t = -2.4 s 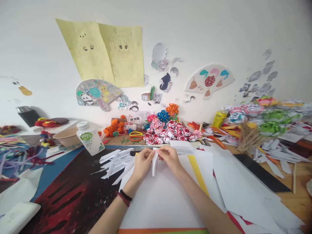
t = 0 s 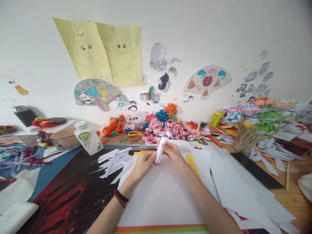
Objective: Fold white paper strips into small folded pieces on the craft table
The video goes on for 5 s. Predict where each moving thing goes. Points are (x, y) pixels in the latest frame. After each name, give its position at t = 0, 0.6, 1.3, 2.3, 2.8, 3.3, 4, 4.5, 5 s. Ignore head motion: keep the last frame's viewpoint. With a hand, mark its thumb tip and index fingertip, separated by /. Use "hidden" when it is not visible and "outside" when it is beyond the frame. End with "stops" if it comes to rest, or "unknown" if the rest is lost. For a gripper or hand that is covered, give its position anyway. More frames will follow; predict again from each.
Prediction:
white paper strip: (160, 150) (156, 155) (153, 160) (155, 161) (156, 163) (157, 163) (158, 164) stops
left hand: (158, 153)/(159, 161) (155, 151)/(155, 147) (148, 150)/(148, 148) (154, 151)/(152, 152) (155, 151)/(152, 153) (155, 152)/(152, 154) (153, 150)/(152, 153) (152, 150)/(152, 154) (152, 152)/(148, 159)
right hand: (162, 144)/(157, 144) (158, 147)/(154, 150) (152, 154)/(150, 152) (153, 154)/(154, 157) (153, 155)/(153, 156) (153, 155)/(153, 157) (154, 156)/(153, 159) (153, 157)/(153, 158) (153, 160)/(154, 161)

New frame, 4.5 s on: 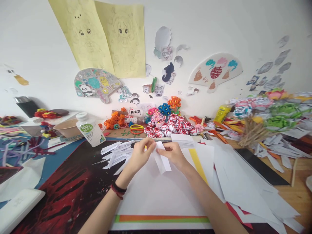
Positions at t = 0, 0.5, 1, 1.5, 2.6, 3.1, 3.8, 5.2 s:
white paper strip: (162, 158) (163, 160) (164, 158) (158, 148) (161, 137) stops
left hand: (155, 144)/(155, 147) (155, 145)/(151, 152) (156, 146)/(151, 153) (155, 143)/(153, 144) (153, 147)/(160, 136) (157, 147)/(159, 147) (157, 143)/(149, 137) (159, 145)/(155, 149)
right hand: (156, 151)/(156, 151) (156, 153)/(157, 154) (158, 150)/(157, 150) (160, 147)/(158, 141) (165, 142)/(166, 148) (164, 143)/(163, 146) (160, 146)/(158, 144) (160, 147)/(158, 147)

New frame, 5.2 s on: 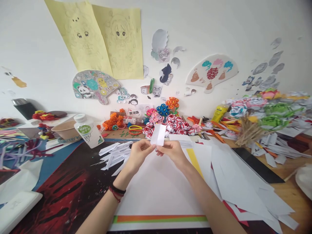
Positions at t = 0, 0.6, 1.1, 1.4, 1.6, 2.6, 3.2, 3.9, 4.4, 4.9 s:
white paper strip: (158, 136) (159, 136) (160, 135) (161, 135) (162, 134) (160, 143) (157, 153) (159, 150) stops
left hand: (157, 145)/(152, 149) (156, 144)/(153, 150) (158, 145)/(158, 153) (159, 146)/(157, 153) (158, 144)/(158, 153) (155, 145)/(155, 148) (152, 143)/(152, 143) (152, 141)/(154, 143) (153, 143)/(153, 145) (153, 144)/(153, 145)

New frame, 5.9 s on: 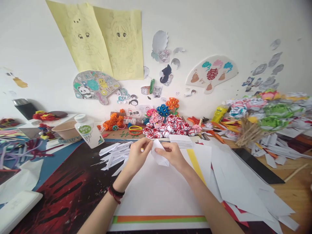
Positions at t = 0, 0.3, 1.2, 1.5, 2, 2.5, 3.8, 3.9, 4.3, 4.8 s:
white paper strip: (159, 153) (161, 152) (157, 143) (160, 137) (158, 137) (161, 138) stops
left hand: (152, 142)/(153, 148) (154, 143)/(152, 153) (153, 142)/(151, 143) (156, 144)/(155, 145) (160, 148)/(159, 150) (155, 151)/(160, 151) (158, 147)/(157, 149) (157, 146)/(157, 149) (156, 145)/(156, 149) (155, 143)/(155, 150)
right hand: (156, 149)/(155, 153) (157, 148)/(157, 153) (161, 145)/(160, 135) (159, 144)/(157, 145) (161, 142)/(161, 149) (164, 142)/(167, 150) (157, 148)/(156, 147) stops

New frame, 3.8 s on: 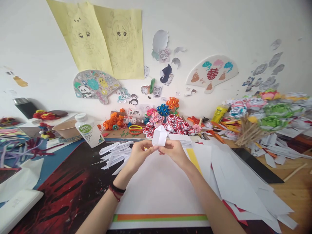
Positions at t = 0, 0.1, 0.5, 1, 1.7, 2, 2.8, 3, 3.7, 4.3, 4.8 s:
white paper strip: (159, 137) (160, 137) (160, 137) (161, 139) (163, 136) (163, 136) (158, 148) (155, 156) (155, 159) (155, 162) (156, 163)
left hand: (158, 146)/(157, 149) (157, 145)/(157, 148) (156, 144)/(156, 149) (155, 142)/(155, 150) (158, 145)/(157, 155) (157, 145)/(155, 154) (152, 148)/(151, 151) (150, 153)/(147, 156) (148, 160)/(150, 157) (148, 159)/(150, 160) (150, 159)/(151, 161)
right hand: (157, 147)/(156, 146) (158, 147)/(157, 146) (158, 147)/(157, 147) (158, 148)/(156, 147) (160, 146)/(159, 147) (160, 145)/(160, 147) (162, 144)/(161, 147) (159, 154)/(162, 156) (160, 161)/(162, 159) (162, 159)/(161, 159) (162, 157)/(159, 160)

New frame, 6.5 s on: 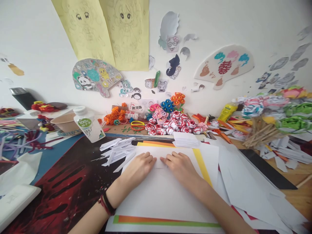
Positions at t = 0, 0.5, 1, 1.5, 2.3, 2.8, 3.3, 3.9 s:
white paper strip: (159, 164) (160, 164) (159, 161) (161, 158) (164, 150) (162, 152) (159, 156) (160, 162)
left hand: (154, 164)/(154, 163) (153, 159)/(153, 162) (154, 158)/(153, 159) (153, 147)/(153, 145) (161, 157)/(151, 164) (157, 158)/(149, 166) (154, 162)/(145, 167) (152, 164)/(153, 158)
right hand: (167, 162)/(163, 161) (174, 163)/(162, 161) (164, 159)/(163, 161) (164, 158)/(164, 158) (165, 153)/(166, 159) (166, 154)/(164, 160) (169, 156)/(166, 167) (168, 164)/(169, 164)

